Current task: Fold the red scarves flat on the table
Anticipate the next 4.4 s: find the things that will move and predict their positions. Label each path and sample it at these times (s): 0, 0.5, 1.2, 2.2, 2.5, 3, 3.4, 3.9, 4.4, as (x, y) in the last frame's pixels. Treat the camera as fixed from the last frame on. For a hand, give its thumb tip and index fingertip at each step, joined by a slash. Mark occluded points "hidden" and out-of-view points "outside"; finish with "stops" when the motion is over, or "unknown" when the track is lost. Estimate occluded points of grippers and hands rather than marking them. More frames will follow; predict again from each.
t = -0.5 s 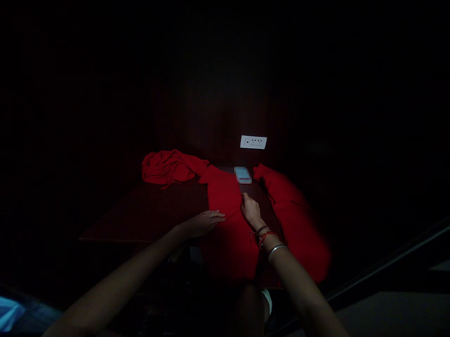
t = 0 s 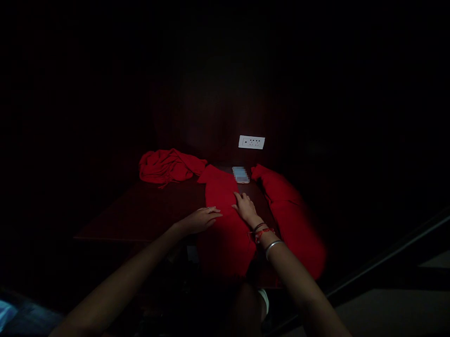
left hand: (215, 220)/(223, 217) (215, 207)/(221, 199) (214, 199)/(215, 188) (206, 186)/(210, 183) (206, 187)/(206, 187) (208, 189)/(206, 187) (214, 188)/(217, 183) (209, 187)/(211, 183) (211, 183)/(213, 174)
right hand: (235, 205)/(234, 193) (230, 212)/(224, 199) (219, 202)/(220, 192) (214, 211)/(208, 204) (209, 214)/(207, 214) (207, 214)/(206, 218) (216, 206)/(218, 192) (214, 196)/(218, 182) (220, 206)/(225, 190)

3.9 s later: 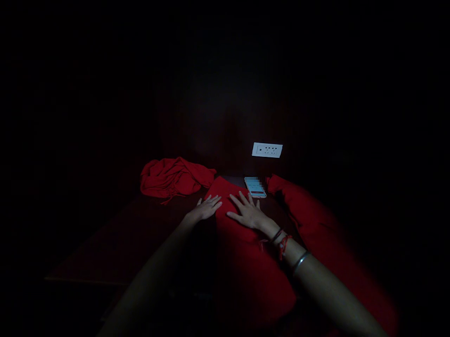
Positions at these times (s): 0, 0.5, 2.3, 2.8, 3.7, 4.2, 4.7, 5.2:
red scarf: (245, 247) (245, 247) (243, 249) (249, 253) (326, 233) (328, 235) (319, 240) (329, 255)
left hand: (221, 203)/(222, 197) (224, 199)/(225, 188) (218, 189)/(216, 190) (217, 187)/(223, 176) (278, 169)/(282, 168) (272, 177)/(275, 169) (277, 180)/(277, 176) (294, 190)/(297, 183)
right hand: (228, 216)/(232, 198) (237, 231)/(241, 209) (244, 203)/(246, 195) (254, 208)/(253, 197) (328, 192)/(324, 187) (324, 185)/(320, 177) (316, 192)/(313, 179) (315, 212)/(324, 199)

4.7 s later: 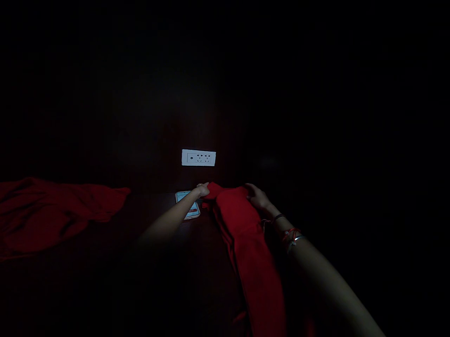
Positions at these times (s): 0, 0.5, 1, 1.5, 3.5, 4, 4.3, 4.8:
red scarf: (255, 253) (263, 278) (266, 291) (274, 296) hidden (263, 278) (255, 265) (252, 263)
left hand: (213, 191)/(214, 185) (227, 201)/(231, 192) (245, 267)/(240, 267) (252, 266)/(250, 263) (243, 247)/(242, 226) (213, 196)/(212, 197) (213, 196)/(206, 195) (208, 191)/(209, 192)
right hand: (248, 199)/(246, 185) (246, 225)/(254, 207) (283, 271)/(283, 251) (280, 264)/(281, 245) unknown

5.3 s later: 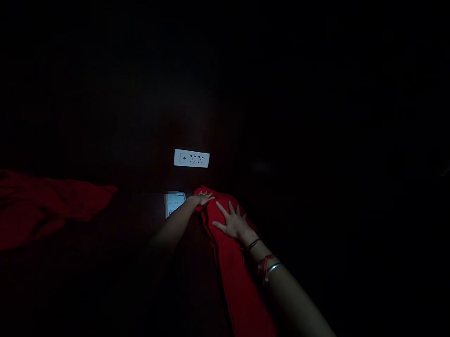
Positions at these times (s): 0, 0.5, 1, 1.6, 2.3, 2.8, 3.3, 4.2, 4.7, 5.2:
red scarf: (39, 206) (39, 206) (39, 206) (39, 206) (34, 209) (54, 205) (163, 230) (174, 226) (178, 224) (173, 227)
right hand: (213, 221)/(220, 203) (215, 223)/(222, 202) (201, 228)/(211, 203) (116, 259)/(126, 235) (79, 217)/(93, 201) (109, 178)/(107, 180) (193, 176)/(191, 168) unknown

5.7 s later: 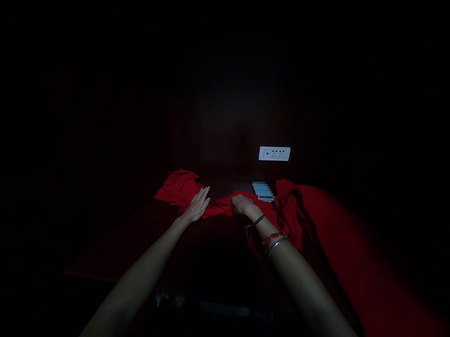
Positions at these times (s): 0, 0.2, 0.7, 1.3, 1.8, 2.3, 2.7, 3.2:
red scarf: (271, 215) (251, 195) (247, 222) (238, 211) (240, 213) (235, 216) (228, 200) (238, 213)
left hand: (208, 198)/(208, 187) (202, 192)/(201, 181) (219, 201)/(216, 186) (200, 202)/(200, 185) (214, 206)/(218, 196) (220, 223)/(222, 211) (195, 192)/(199, 183) (218, 207)/(221, 201)
right hand: (235, 212)/(232, 205) (255, 173)/(255, 166) (250, 219)/(248, 202) (267, 200)/(264, 198) (270, 194)/(268, 191) (250, 206)/(247, 205) (275, 194)/(272, 180) (226, 217)/(224, 204)

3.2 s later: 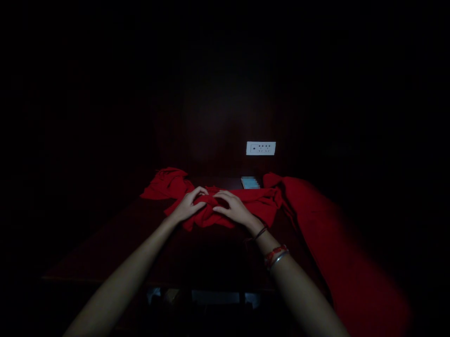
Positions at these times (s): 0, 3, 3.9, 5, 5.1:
red scarf: (225, 206) (233, 200) (258, 177) (253, 163) (253, 160)
left hand: (205, 201)/(209, 195) (220, 195)/(219, 191) (210, 179)/(215, 174) unknown
right hand: (213, 210)/(211, 198) (252, 207)/(248, 191) unknown

